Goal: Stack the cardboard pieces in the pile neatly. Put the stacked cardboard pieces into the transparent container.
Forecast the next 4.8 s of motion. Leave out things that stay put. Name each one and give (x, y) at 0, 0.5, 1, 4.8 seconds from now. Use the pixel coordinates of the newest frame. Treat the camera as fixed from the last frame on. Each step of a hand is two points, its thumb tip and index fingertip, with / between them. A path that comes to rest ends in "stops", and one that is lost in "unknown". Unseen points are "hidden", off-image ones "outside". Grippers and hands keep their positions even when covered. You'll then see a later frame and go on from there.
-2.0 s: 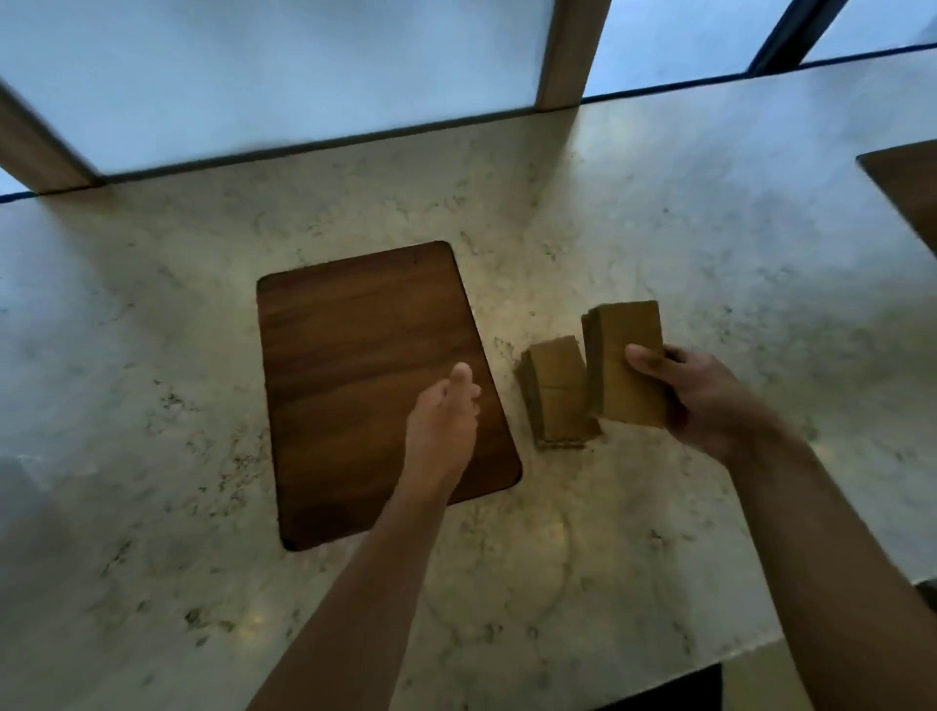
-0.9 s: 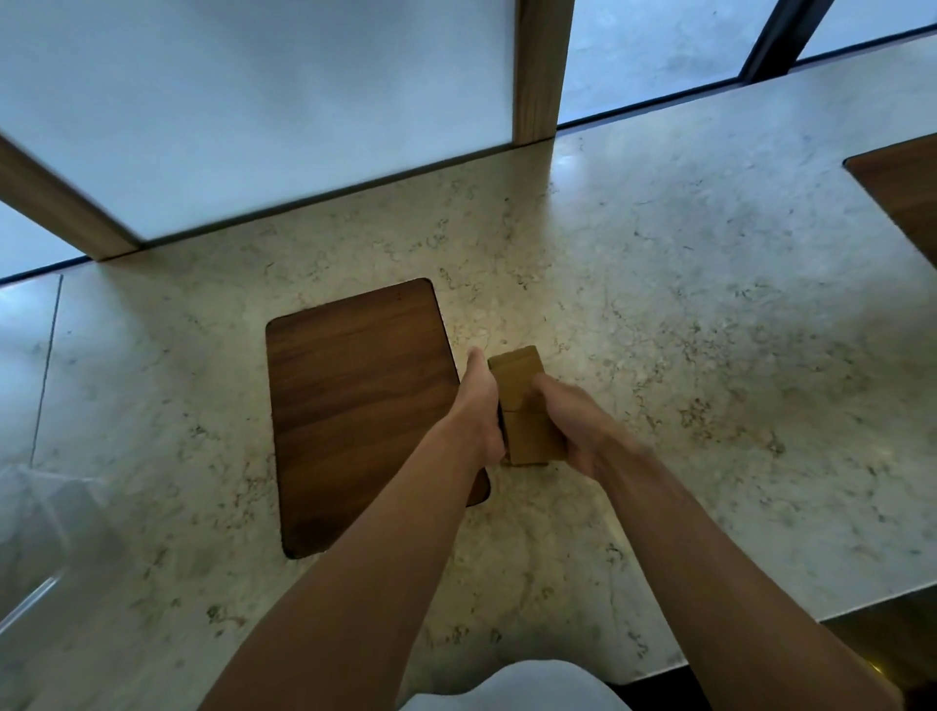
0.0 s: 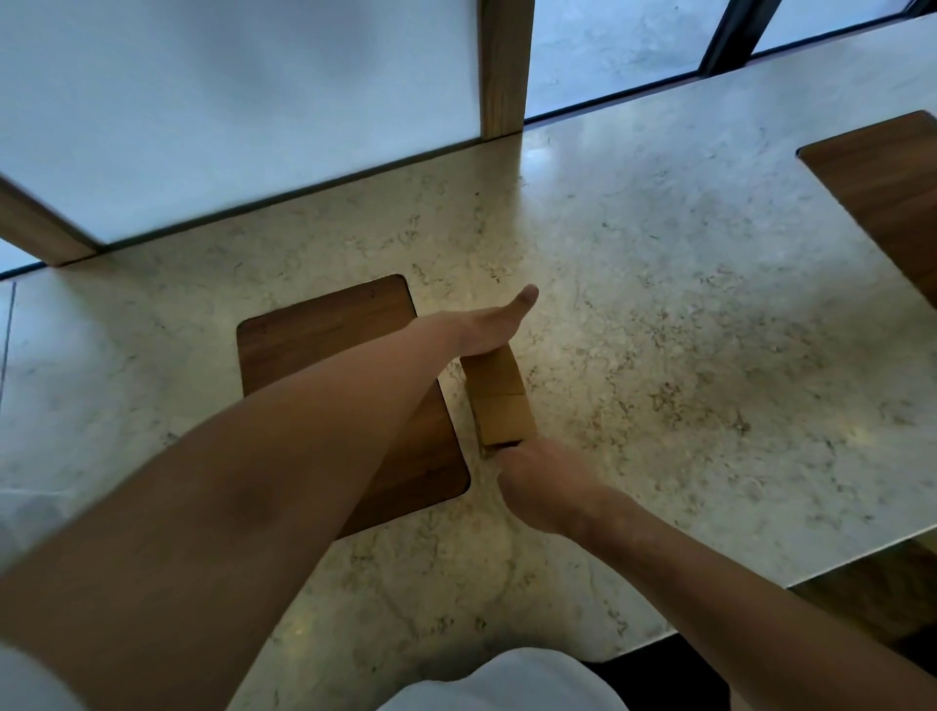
left hand: (535, 287)/(510, 310) (539, 288)/(507, 317) (506, 287)/(477, 303) unknown
right hand: (519, 469)/(514, 491) (508, 459)/(510, 480) (497, 497)/(500, 497) unknown

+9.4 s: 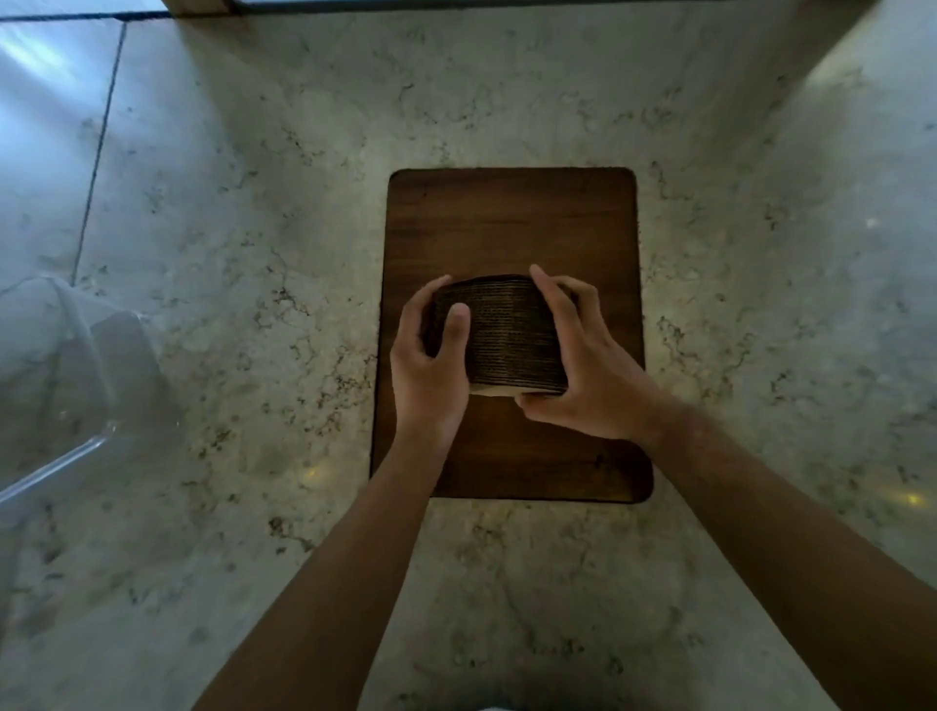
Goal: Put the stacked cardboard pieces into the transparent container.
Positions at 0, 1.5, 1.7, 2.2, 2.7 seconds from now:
stack of brown cardboard pieces: (501, 334) (194, 402) outside outside outside
left hand: (457, 305)/(451, 280) (43, 358)/(125, 321) outside outside outside
right hand: (514, 400)/(534, 267) (184, 433)/(242, 383) outside/(33, 397) outside outside

